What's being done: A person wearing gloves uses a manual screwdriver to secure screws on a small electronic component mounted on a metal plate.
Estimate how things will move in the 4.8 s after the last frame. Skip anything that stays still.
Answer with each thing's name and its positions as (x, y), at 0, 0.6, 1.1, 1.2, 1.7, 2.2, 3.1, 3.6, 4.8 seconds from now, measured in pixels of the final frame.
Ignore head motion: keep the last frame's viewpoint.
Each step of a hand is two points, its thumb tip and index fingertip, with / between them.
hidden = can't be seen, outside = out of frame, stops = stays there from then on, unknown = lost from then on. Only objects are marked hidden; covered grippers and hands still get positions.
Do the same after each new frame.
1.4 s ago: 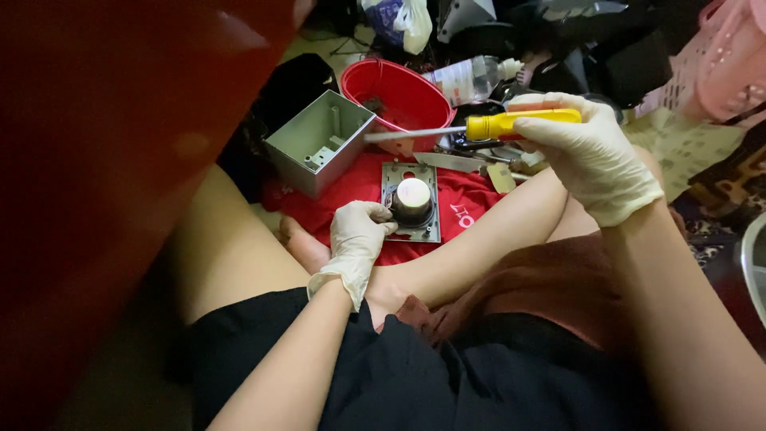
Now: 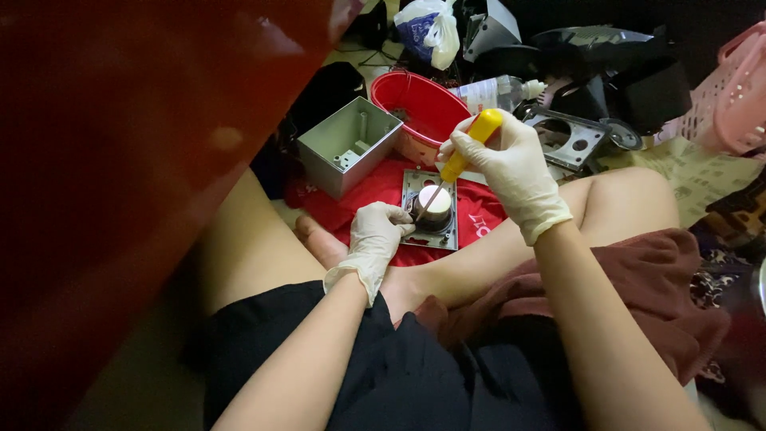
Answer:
yellow-handled screwdriver: (455, 165) (453, 168) (450, 170) (450, 169) (444, 176) (429, 164) (422, 175) (435, 182) (434, 186)
left hand: (408, 229)/(410, 221) (407, 230)/(409, 220) (407, 230)/(409, 220) (407, 230)/(409, 221) (410, 231)/(410, 220) (413, 231)/(410, 219) (425, 200)/(418, 195) (450, 189)/(432, 175) (447, 188)/(430, 174)
right hand: (446, 134)/(453, 122) (446, 136)/(454, 127) (443, 139)/(451, 128) (443, 140)/(451, 129) (416, 155)/(453, 126) (420, 167)/(417, 123) (428, 173)/(409, 139) (424, 165)/(454, 144) (421, 153)/(455, 157)

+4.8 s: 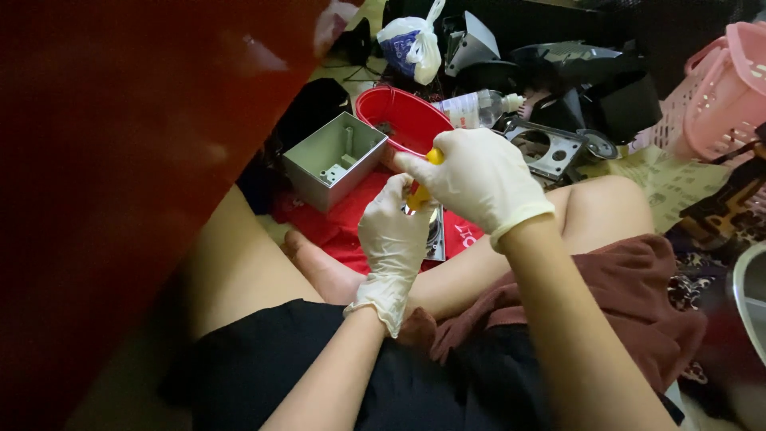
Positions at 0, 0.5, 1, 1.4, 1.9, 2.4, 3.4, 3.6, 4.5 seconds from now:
right hand: (404, 164)/(437, 167) (413, 159)/(440, 159) (399, 182)/(430, 169) (406, 184)/(414, 164) (411, 159)/(452, 164) (397, 165)/(446, 165) (411, 190)/(418, 166) (405, 181)/(427, 163) (402, 160)/(441, 165)

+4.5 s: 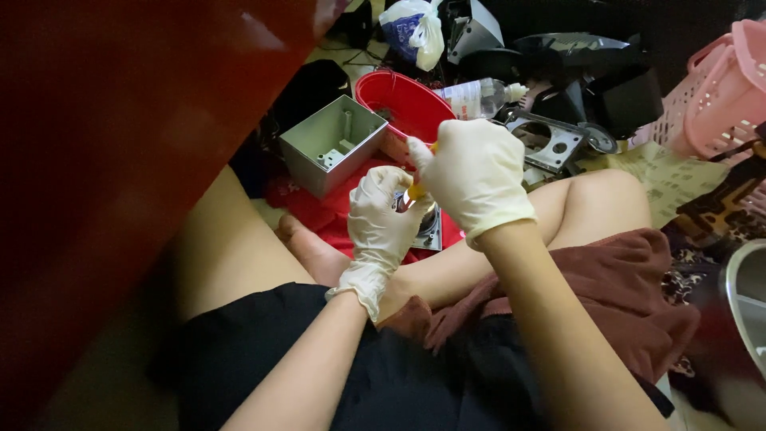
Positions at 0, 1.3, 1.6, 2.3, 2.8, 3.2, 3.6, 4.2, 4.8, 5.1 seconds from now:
left hand: (430, 197)/(413, 187) (433, 193)/(414, 180) (437, 199)/(418, 180) (418, 204)/(385, 164) (433, 276)/(387, 195) stops
right hand: (409, 146)/(448, 153) (414, 162)/(422, 149) (417, 140)/(449, 144) (423, 182)/(430, 164) (414, 170)/(433, 163) (429, 187)/(444, 162) (419, 183)/(420, 178) (408, 188)/(429, 182) (408, 191)/(415, 181) (396, 192)/(407, 181)

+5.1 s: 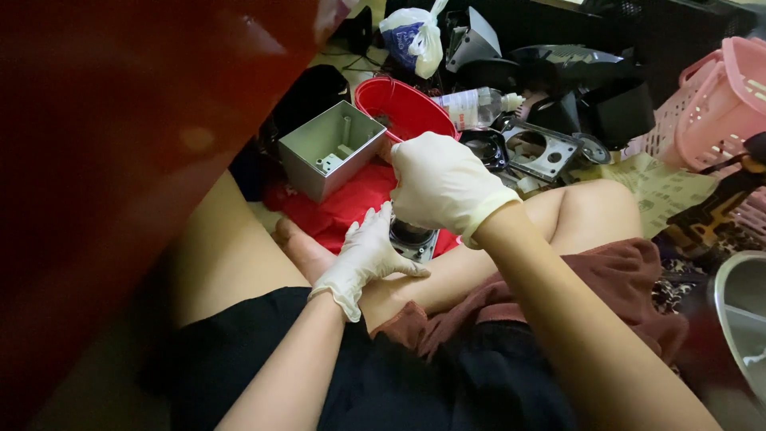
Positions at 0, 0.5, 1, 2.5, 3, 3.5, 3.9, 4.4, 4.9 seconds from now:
right hand: (391, 195)/(403, 184) (405, 185)/(420, 180) (407, 195)/(404, 184) (423, 200)/(425, 189) (417, 203)/(399, 192) (403, 207)/(404, 195) (401, 201)/(397, 192) (400, 192)/(405, 185) (395, 207)/(398, 197)

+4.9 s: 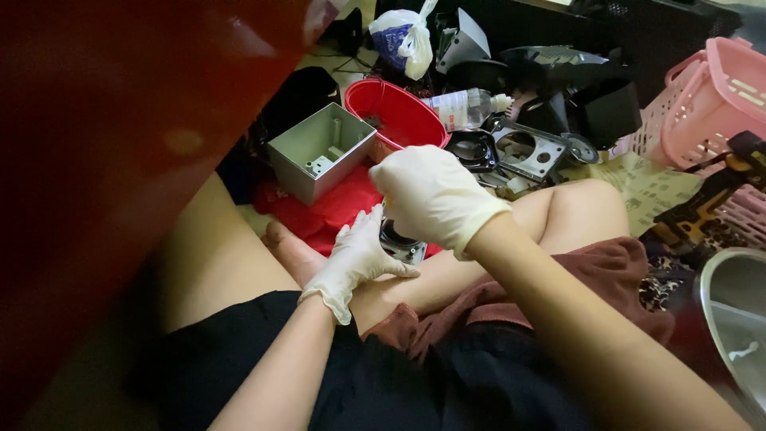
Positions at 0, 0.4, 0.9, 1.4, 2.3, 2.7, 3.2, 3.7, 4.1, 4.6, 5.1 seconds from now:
yellow-handled screwdriver: hidden hidden (413, 199) (405, 191) (412, 196) (400, 191) (394, 191) hidden hidden hidden hidden
grey plate with round speaker driver: (402, 241) (402, 234) (408, 222) (409, 221) (409, 218) (409, 220) (406, 225) (405, 230) (399, 240) (399, 230) (397, 234)
right hand: (390, 205)/(393, 196) (398, 195)/(412, 188) (420, 203)/(421, 178) (400, 201)/(416, 183) (419, 189)/(429, 177) (411, 200)/(399, 177) (392, 205)/(405, 192) (385, 199)/(390, 190) (367, 207)/(374, 196) (389, 214)/(396, 203) (370, 221)/(381, 207)

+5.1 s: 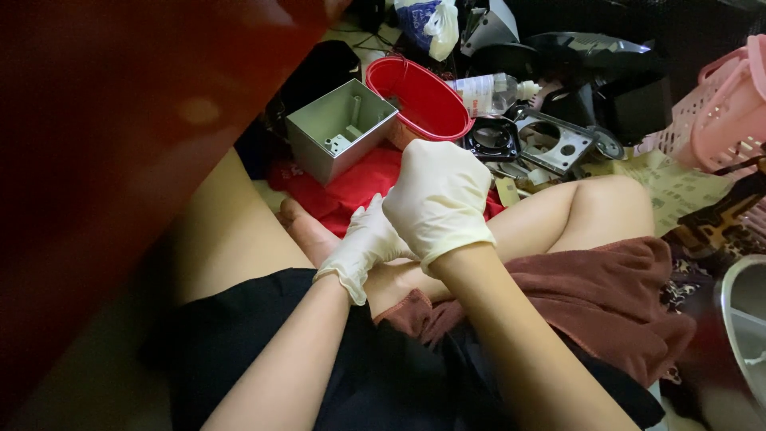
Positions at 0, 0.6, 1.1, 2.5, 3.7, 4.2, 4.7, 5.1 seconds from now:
yellow-handled screwdriver: hidden hidden (420, 189) (430, 193) (437, 185) (427, 182) (432, 182) (415, 184)
grey plate with round speaker driver: (412, 223) (409, 227) (415, 217) (423, 209) (423, 206) (420, 210) (422, 208) (419, 214)
right hand: (389, 209)/(401, 194) (406, 196)/(421, 182) (430, 191)/(448, 177) (433, 184)/(448, 172) (439, 190)/(457, 177) (429, 195)/(430, 176) (435, 187)/(443, 178) (417, 193)/(416, 183)

